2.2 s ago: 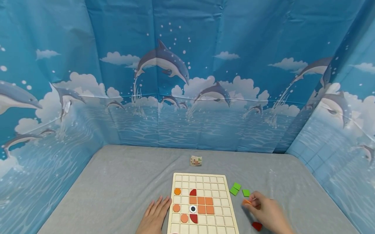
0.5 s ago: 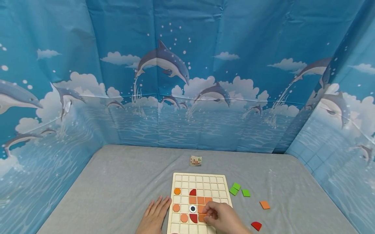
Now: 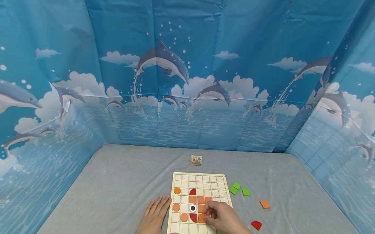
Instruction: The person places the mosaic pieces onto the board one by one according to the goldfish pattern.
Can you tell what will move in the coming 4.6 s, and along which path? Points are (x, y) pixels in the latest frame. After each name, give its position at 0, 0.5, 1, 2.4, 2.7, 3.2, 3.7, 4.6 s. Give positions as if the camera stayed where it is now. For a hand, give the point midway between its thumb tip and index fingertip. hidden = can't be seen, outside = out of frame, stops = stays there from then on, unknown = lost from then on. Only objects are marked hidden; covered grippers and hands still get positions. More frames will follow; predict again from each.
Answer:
right hand: (209, 217) (209, 217) (209, 219) (246, 201) (254, 200) (262, 202) (268, 206) (271, 210)

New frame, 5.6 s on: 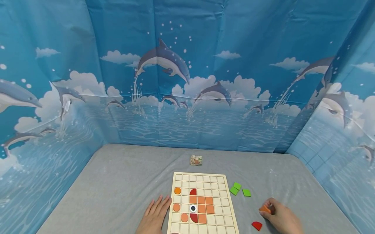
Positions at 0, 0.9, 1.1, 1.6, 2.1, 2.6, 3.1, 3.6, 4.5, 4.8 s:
orange square tile: (265, 209) (237, 208) (229, 212) (215, 218) (212, 219) stops
right hand: (267, 212) (241, 209) (233, 212) (221, 218) (218, 219) (218, 218) (218, 217) (219, 219) (253, 218) (257, 225)

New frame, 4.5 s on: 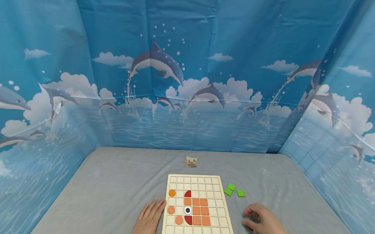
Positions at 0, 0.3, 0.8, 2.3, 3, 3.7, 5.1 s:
red quarter-circle tile: (249, 227) (250, 225) (251, 226) (251, 225) (247, 223) (222, 218) (214, 220)
right hand: (247, 219) (251, 225) (255, 228) (253, 227) (248, 224) (226, 218) (219, 219)

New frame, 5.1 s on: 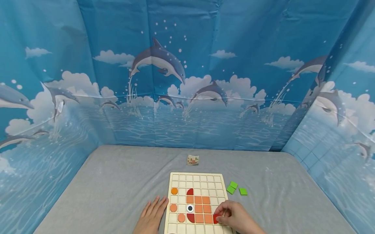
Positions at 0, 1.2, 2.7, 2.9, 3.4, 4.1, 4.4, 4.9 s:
right hand: (221, 218) (222, 218) (239, 195) (243, 192) (246, 193) (249, 196) (249, 197) (243, 196)

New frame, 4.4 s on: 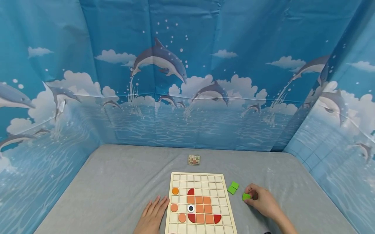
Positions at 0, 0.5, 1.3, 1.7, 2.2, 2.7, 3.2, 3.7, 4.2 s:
green square tile: (247, 196) (239, 195) (217, 188) (214, 186) stops
right hand: (250, 198) (244, 196) (222, 186) (219, 183) (219, 184) (219, 184) (219, 185) (220, 186) (231, 186)

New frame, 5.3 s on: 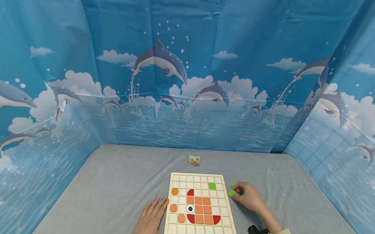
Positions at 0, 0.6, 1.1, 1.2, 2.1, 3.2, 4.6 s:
green square tile: (232, 192) (233, 196) (225, 194) (223, 194) (213, 193) stops
right hand: (237, 194) (238, 196) (232, 193) (229, 193) (220, 191) (220, 192) (238, 186)

